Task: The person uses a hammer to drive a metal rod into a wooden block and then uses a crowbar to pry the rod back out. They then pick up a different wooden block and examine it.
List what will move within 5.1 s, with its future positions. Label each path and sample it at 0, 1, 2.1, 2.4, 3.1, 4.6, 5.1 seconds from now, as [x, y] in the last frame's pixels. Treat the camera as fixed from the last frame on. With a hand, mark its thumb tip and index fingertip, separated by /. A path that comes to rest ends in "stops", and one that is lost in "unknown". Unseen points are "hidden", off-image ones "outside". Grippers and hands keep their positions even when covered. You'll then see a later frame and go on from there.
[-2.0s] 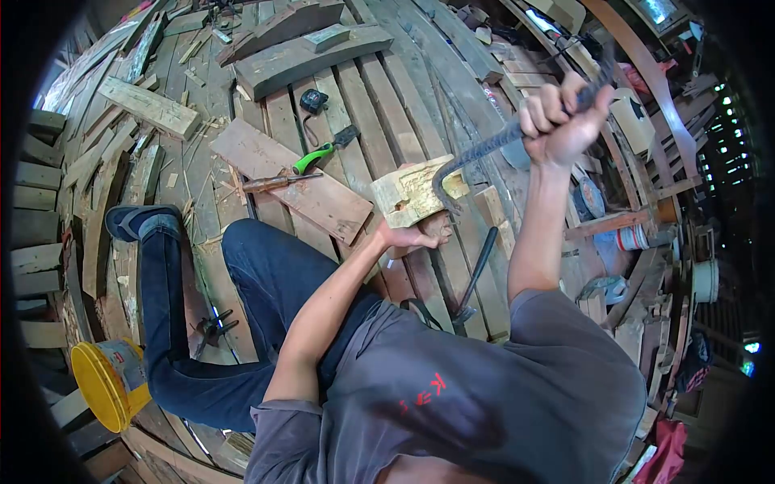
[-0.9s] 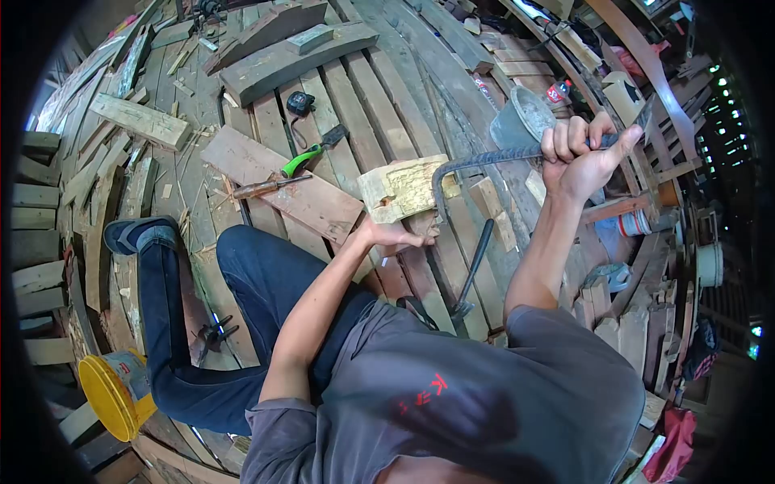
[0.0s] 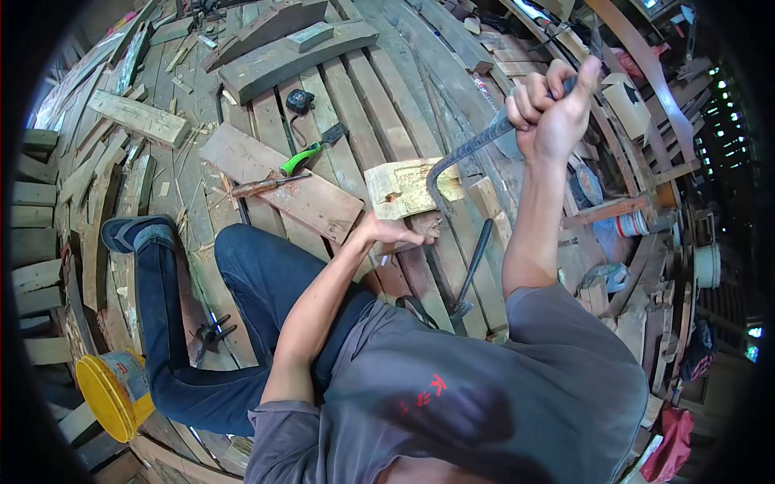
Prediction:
dark metal crowbar: [499, 128] [441, 92] [462, 99] [441, 96] [379, 76] [370, 83] [346, 94]
thick wooden block with nails: [412, 194] [399, 186] [401, 204] [401, 197] [393, 189] [366, 181] [353, 183]
left hand: [426, 243]/[436, 213] [422, 234]/[431, 198] [440, 234]/[429, 210] [437, 230]/[427, 204] [438, 209]/[426, 181] [384, 216]/[377, 190] [388, 209]/[357, 196]
right hand: [603, 65]/[559, 97] outside/[489, 37] [526, 6]/[505, 50] outside/[486, 41] outside/[403, 9] outside outside

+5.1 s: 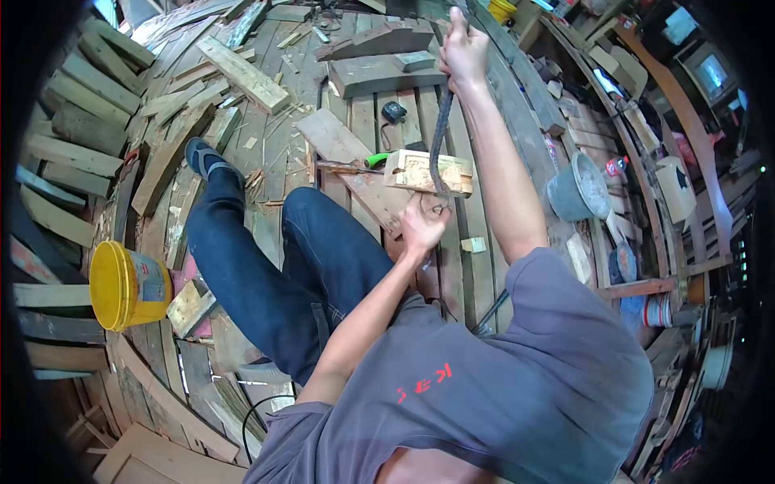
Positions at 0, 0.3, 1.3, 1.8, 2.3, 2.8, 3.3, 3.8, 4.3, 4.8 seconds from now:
dark metal crowbar: [444, 106] [423, 101] [475, 96] [535, 151] [540, 197] [534, 228] [520, 260] [516, 260] [527, 251] [521, 255]
thick wooden block with nails: [426, 181] [417, 178] [444, 167] [476, 195] [465, 239] [467, 249] [473, 251] [476, 259] stops
left hand: [448, 209]/[426, 193] [439, 212]/[423, 189] [450, 196]/[439, 168] [479, 209]/[475, 188] [496, 236]/[493, 213] [503, 248]/[502, 227] [503, 257]/[502, 242] [492, 268]/[493, 239] [491, 268]/[492, 246] [490, 269]/[491, 248]
right hand: [455, 10]/[452, 40] [415, 6]/[419, 33] [489, 19]/[488, 41] [578, 97]/[565, 110] [576, 161]/[569, 168] [567, 200]/[564, 206] [552, 242]/[551, 246] [547, 244]/[545, 247] [558, 237]/[552, 237] [550, 232]/[546, 233]

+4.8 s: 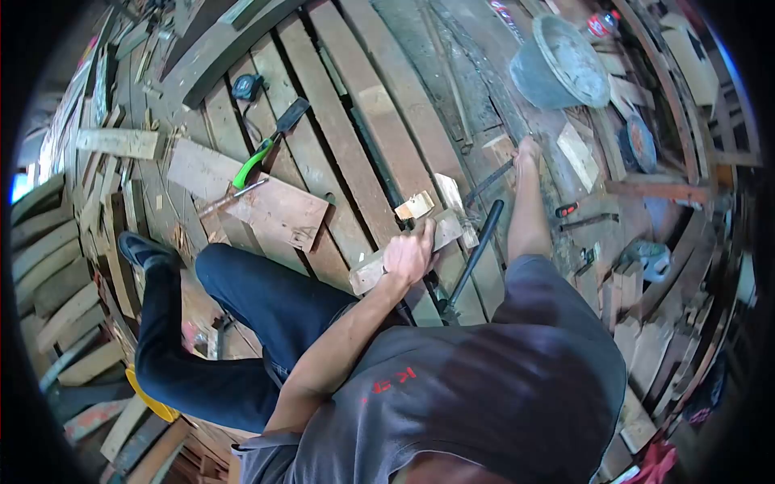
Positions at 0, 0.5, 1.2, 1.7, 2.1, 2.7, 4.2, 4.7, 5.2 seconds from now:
dark metal crowbar: [496, 174] [495, 170] [504, 163] [500, 170] [506, 172] [526, 180] [305, 323] [303, 328] [280, 275]
thick wooden block with nails: [404, 252] [405, 256] [407, 257] [407, 259] [407, 259] [403, 256] [394, 265] [401, 257] [400, 256]
left hand: [435, 253]/[426, 227] [435, 256]/[424, 229] [436, 254]/[425, 224] [427, 251]/[427, 225] [426, 247]/[427, 224] [429, 246]/[430, 221] [376, 294]/[367, 258] [377, 280]/[378, 250] [380, 278]/[377, 254]
right hand: [529, 135]/[524, 136] [524, 134]/[518, 135] [528, 133]/[525, 134] [519, 132]/[517, 133] [526, 146]/[524, 146] [592, 162]/[576, 174] [294, 296]/[325, 316] [294, 312]/[329, 331] [214, 196]/[261, 233]

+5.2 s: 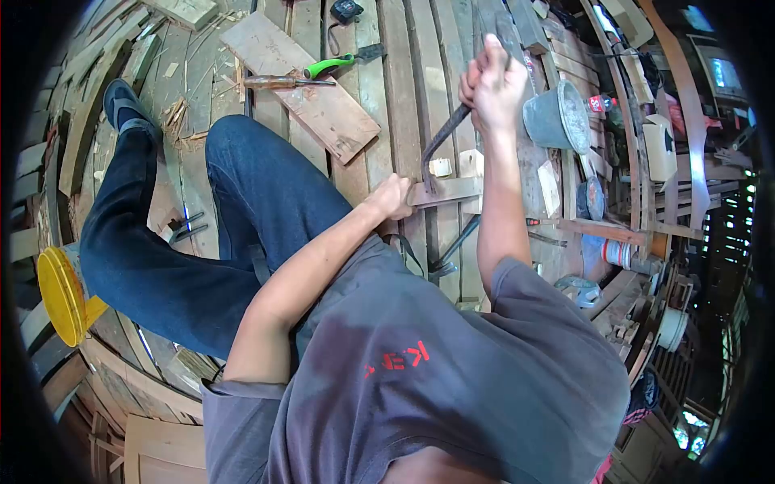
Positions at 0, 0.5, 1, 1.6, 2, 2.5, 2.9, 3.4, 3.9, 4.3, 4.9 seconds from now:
dark metal crowbar: [460, 114] [461, 112] [445, 108] [435, 100] [425, 104] [416, 111] [452, 104] [551, 168] [550, 190] [537, 177] [518, 168]
left hand: [408, 209]/[409, 188] [406, 211]/[408, 187] [409, 209]/[408, 193] [410, 208]/[413, 182] [411, 208]/[412, 185] [411, 207]/[414, 178] [410, 212]/[411, 186] [412, 215]/[417, 184] [419, 210]/[435, 186] [413, 214]/[416, 187] [412, 214]/[413, 189]
right hand: [494, 37]/[488, 76] [486, 34]/[482, 75] [454, 20]/[457, 58] [434, 15]/[441, 42] [422, 24]/[420, 37] [406, 41]/[406, 53] [479, 24]/[478, 49] [650, 183]/[620, 189] [627, 187]/[600, 195] [604, 173]/[574, 182] [575, 160]/[551, 175]

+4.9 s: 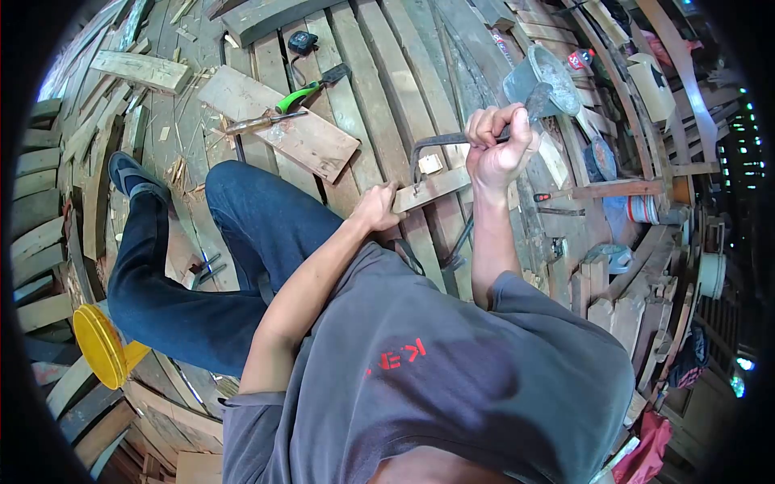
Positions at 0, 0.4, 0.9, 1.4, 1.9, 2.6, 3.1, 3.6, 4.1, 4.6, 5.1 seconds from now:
dark metal crowbar: [460, 138] [438, 147] [434, 151] [405, 128] [386, 118] [440, 139] [424, 141] [397, 117] [405, 120] [406, 100] [388, 101]
left hand: [403, 215]/[400, 190] [400, 215]/[400, 188] [400, 215]/[401, 187] [400, 221]/[400, 191] [406, 224]/[397, 195] [424, 209]/[397, 154] [423, 207]/[400, 151] [418, 208]/[400, 159] [418, 208]/[396, 145] [425, 207]/[399, 195] [424, 208]/[399, 192]
right hand: [517, 109]/[500, 134] [497, 114]/[477, 141] [495, 118]/[475, 145] [398, 50]/[405, 86] [358, 41]/[369, 63] [481, 75]/[472, 114] [470, 76]/[464, 119] [405, 34]/[413, 73] [430, 34]/[434, 82] [403, 7]/[409, 44] [381, 15]/[394, 44]

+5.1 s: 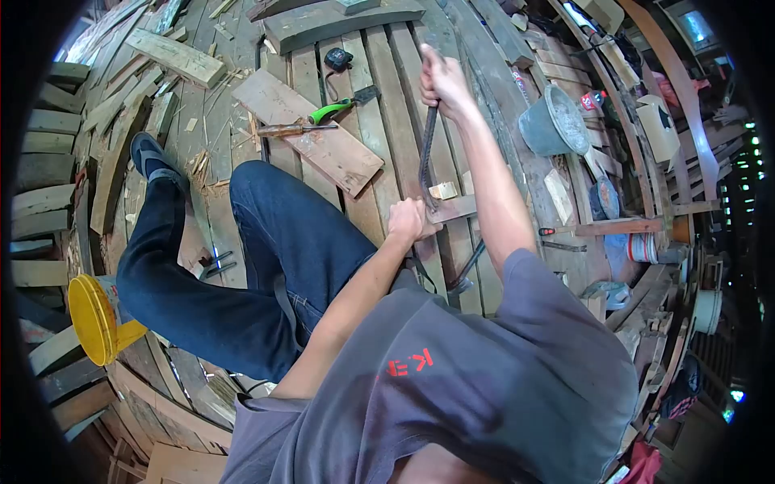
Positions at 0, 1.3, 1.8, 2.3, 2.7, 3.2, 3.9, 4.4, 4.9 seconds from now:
dark metal crowbar: [430, 123] [478, 197] [405, 199] [413, 152] stops
thick wooden block with nails: [446, 211] [371, 147] [284, 140] [267, 127] [224, 94] [165, 44] [110, 72] [122, 81] [130, 66]
left hand: [440, 229]/[417, 212] [370, 138]/[334, 127] [275, 127]/[255, 107] [250, 110]/[240, 100] [155, 49]/[163, 53] [97, 51]/[132, 28] unknown
right hand: [426, 45]/[434, 74] [452, 187]/[466, 209] [379, 188]/[391, 196] [353, 158]/[333, 136] [280, 97]/[274, 101] [218, 56]/[186, 73] [368, 200]/[379, 193] [464, 261]/[473, 262] [485, 252]/[481, 234]

